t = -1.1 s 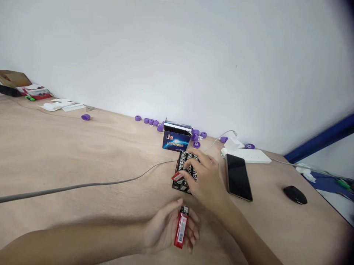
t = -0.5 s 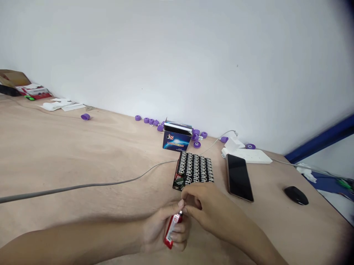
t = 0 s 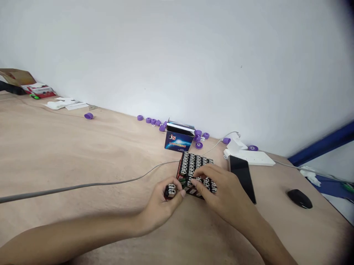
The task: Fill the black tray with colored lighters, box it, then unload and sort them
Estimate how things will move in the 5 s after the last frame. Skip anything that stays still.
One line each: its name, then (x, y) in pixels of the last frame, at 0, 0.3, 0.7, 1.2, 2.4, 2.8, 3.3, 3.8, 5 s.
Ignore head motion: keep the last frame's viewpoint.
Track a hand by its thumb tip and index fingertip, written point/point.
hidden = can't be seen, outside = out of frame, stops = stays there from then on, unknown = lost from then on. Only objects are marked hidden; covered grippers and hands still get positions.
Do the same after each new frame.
bunch of red lighters: (170, 191) (172, 186) (174, 185) (175, 187) (172, 176) (166, 171) (174, 203) (170, 213) (169, 207)
left hand: (187, 189)/(181, 194) (180, 183)/(186, 180) (179, 184)/(184, 183) (180, 184)/(182, 191) (182, 177)/(181, 175) (182, 169)/(177, 172) (184, 177)/(187, 185) (179, 189)/(176, 201) (170, 178)/(179, 191)
right hand: (196, 179)/(194, 181) (196, 179)/(196, 181) (196, 178)/(193, 183) (190, 176)/(190, 180) (193, 177)/(191, 182) (191, 169)/(190, 171) (180, 187)/(183, 193) (178, 189)/(187, 199) (184, 169)/(185, 166)

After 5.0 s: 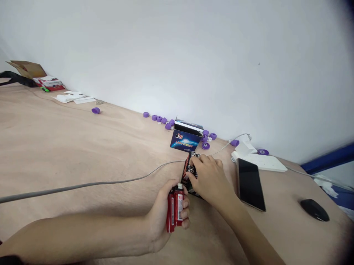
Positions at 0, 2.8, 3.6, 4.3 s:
bunch of red lighters: (175, 208) (246, 256) (238, 226) (239, 224)
left hand: (177, 178)/(187, 193) (245, 236)/(253, 244) (193, 177)/(190, 146) (194, 172)/(190, 142)
right hand: (191, 170)/(192, 167) (228, 248)/(227, 213) (224, 228)/(221, 204) (230, 231)/(223, 204)

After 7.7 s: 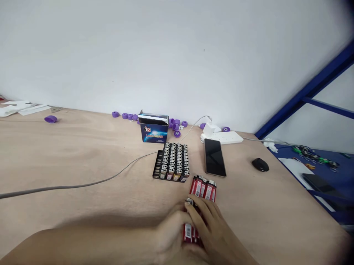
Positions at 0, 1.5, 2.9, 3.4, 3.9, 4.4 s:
bunch of red lighters: (203, 190) (224, 201) (225, 195) stops
bunch of red lighters: (190, 227) (206, 192) (197, 184) stops
bunch of green lighters: hidden hidden hidden hidden (156, 173) (140, 183)
left hand: (211, 221)/(218, 215) (206, 225)/(208, 188) (153, 205)/(156, 207) (166, 175)/(161, 167) (159, 167)/(152, 171) (147, 164)/(147, 169)
right hand: (181, 242)/(183, 204) (215, 205)/(216, 179) (169, 213)/(170, 219) (169, 215)/(169, 219) (168, 214)/(169, 218) (168, 171)/(165, 171)

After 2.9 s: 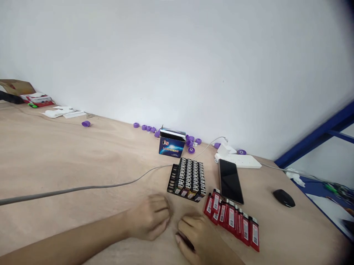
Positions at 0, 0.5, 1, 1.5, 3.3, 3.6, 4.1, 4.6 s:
bunch of green lighters: hidden hidden (175, 187) (159, 194) (154, 197) stops
left hand: (169, 220)/(171, 222) (181, 190)/(177, 181) (178, 181)/(171, 184) (166, 176)/(165, 181) (164, 177)/(172, 177) (167, 182)/(175, 183) (167, 181)/(174, 186) (167, 181)/(173, 187)
right hand: (182, 233)/(183, 240) (182, 235)/(182, 240) (181, 234)/(182, 239) (187, 186)/(184, 186) (166, 172)/(167, 174) (184, 177)/(184, 174) (182, 178)/(181, 173) (182, 177)/(179, 173)

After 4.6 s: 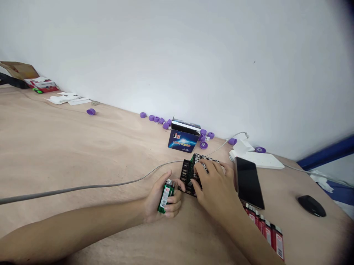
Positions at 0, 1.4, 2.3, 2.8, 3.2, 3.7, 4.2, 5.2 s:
bunch of green lighters: (166, 197) (165, 200) (168, 204) (168, 201) (179, 200) (180, 211) (155, 200) (140, 188)
left hand: (179, 180)/(186, 186) (184, 187)/(184, 190) (190, 199)/(184, 194) (188, 189)/(182, 191) (172, 168)/(184, 188) (194, 223)/(192, 217) (171, 196)/(173, 202) (160, 196)/(163, 184)
right hand: (196, 177)/(193, 171) (197, 171)/(195, 165) (195, 172)/(191, 164) (198, 169)/(195, 160) (192, 193)/(186, 183) (183, 194)/(175, 195) (145, 226)/(145, 185) (139, 202)/(142, 173)

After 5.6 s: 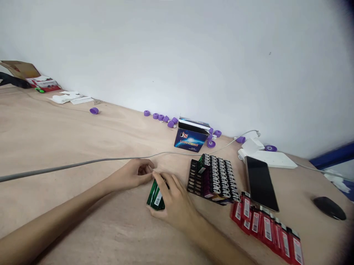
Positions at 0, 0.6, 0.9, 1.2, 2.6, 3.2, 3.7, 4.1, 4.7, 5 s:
bunch of green lighters: hidden hidden hidden hidden (203, 163) (202, 249) (204, 239) (198, 233) (195, 238) (188, 226)
pair of green lighters: hidden hidden hidden hidden hidden hidden hidden (236, 231) (240, 237) (233, 232)
left hand: (157, 175)/(156, 176) (151, 176)/(157, 166) (151, 179)/(153, 173) (175, 200)/(172, 208) (211, 146)/(211, 151) (224, 237)/(216, 224) (222, 238)/(207, 218) (216, 234)/(198, 196) (218, 226)/(211, 218) (207, 217)/(204, 227)
right hand: (149, 205)/(152, 172) (144, 213)/(149, 171) (150, 207)/(153, 172) (180, 240)/(181, 248) (172, 247)/(176, 240) (215, 217)/(213, 232) (206, 217)/(195, 209) (231, 210)/(222, 214) (248, 223)/(238, 223) (239, 214)/(229, 210)

